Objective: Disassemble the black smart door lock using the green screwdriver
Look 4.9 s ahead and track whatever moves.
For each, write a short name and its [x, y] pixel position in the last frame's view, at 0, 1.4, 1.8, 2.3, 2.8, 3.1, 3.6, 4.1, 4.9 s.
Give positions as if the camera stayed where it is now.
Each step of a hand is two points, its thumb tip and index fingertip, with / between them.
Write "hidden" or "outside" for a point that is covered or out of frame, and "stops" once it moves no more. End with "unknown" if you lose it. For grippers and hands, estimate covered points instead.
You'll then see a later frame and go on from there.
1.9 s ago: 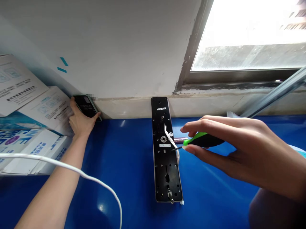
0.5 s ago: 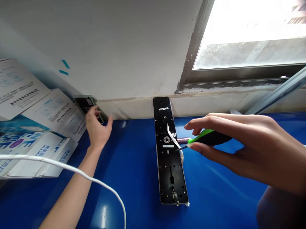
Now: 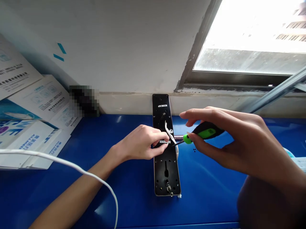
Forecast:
green and black screwdriver: [201, 133] [200, 132] [199, 132] [200, 131] [200, 130] [213, 127] [242, 125] [245, 133] [247, 143]
left hand: [166, 145]/[169, 144] [164, 153]/[168, 148] [163, 154]/[166, 150] [164, 154]/[165, 150] [163, 151]/[163, 149] [168, 151]/[169, 146] [177, 147]/[177, 151] [193, 143]/[194, 147] [188, 144]/[189, 147]
right hand: [195, 137]/[182, 119] [196, 133]/[183, 121] [189, 136]/[182, 123] [190, 135]/[182, 119] [195, 134]/[183, 115] [207, 133]/[199, 108] [232, 131]/[221, 107] unknown

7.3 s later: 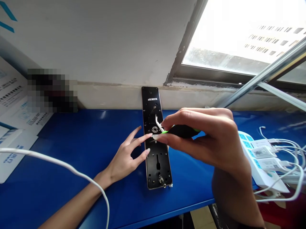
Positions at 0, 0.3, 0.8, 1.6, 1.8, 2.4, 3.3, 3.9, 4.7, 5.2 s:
green and black screwdriver: [177, 132] [179, 133] [175, 130] [176, 129] [177, 129] [178, 129] [176, 126] stops
right hand: [164, 138]/[165, 131] [174, 138]/[157, 118] [173, 134]/[154, 111] [168, 135]/[158, 114] [169, 132]/[158, 118] [172, 132]/[159, 117] [168, 128]/[154, 106] [166, 131]/[154, 111] [171, 132]/[156, 110] [170, 131]/[155, 110]

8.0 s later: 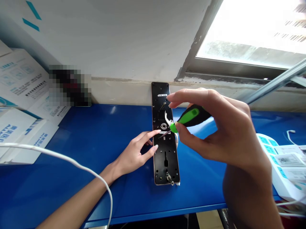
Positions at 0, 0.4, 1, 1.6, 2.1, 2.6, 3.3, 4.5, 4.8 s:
green and black screwdriver: [187, 118] [188, 120] [189, 118] [188, 117] [189, 117] [202, 113] [213, 115] [266, 127] [260, 128]
left hand: [157, 147]/[161, 131] [157, 147]/[161, 131] [156, 146]/[161, 131] [157, 147]/[161, 131] [157, 147]/[161, 131] [155, 146]/[160, 134] [154, 144]/[157, 143] [195, 139]/[199, 143] [204, 149]/[204, 150]
right hand: [183, 125]/[170, 102] [182, 123]/[171, 102] [182, 123]/[170, 100] [181, 124]/[170, 97] [182, 123]/[172, 96] [194, 122]/[190, 86] [199, 125]/[202, 82] [256, 133]/[239, 107] [252, 134]/[235, 110]

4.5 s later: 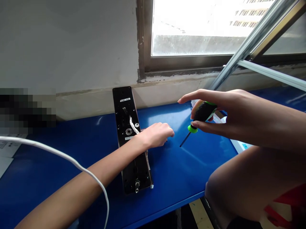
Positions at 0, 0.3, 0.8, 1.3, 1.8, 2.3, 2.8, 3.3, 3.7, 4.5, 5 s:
green and black screwdriver: [199, 118] [194, 120] [170, 131] [122, 130] [115, 140] [105, 149] [98, 158] [84, 196] [95, 196] [98, 192] [101, 181]
left hand: [165, 138]/[171, 141] [167, 148]/[169, 148] [132, 154]/[141, 149] [114, 145]/[121, 140] [117, 158]/[126, 157] [115, 161]/[125, 162] [116, 168]/[125, 160] [121, 180]/[120, 166] [125, 183]/[131, 150] [125, 179]/[131, 156] [125, 179]/[133, 143]
right hand: [194, 125]/[178, 103] [189, 128]/[174, 106] [172, 144]/[150, 120] [129, 141]/[96, 113] [119, 149]/[85, 129] [101, 157]/[84, 137] [95, 168]/[72, 150] [75, 199]/[49, 184] [97, 199]/[63, 186] [108, 190]/[57, 191] [107, 182]/[69, 169]

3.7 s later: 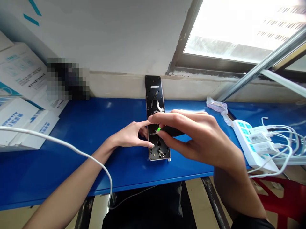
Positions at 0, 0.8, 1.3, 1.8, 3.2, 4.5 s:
green and black screwdriver: [167, 131] [170, 129] [172, 123] [173, 124] [172, 121] [171, 120]
right hand: [164, 136]/[151, 121] [168, 135]/[156, 119] [170, 128]/[158, 110] [171, 129]/[158, 108] [164, 124]/[160, 106] [167, 125]/[159, 104]

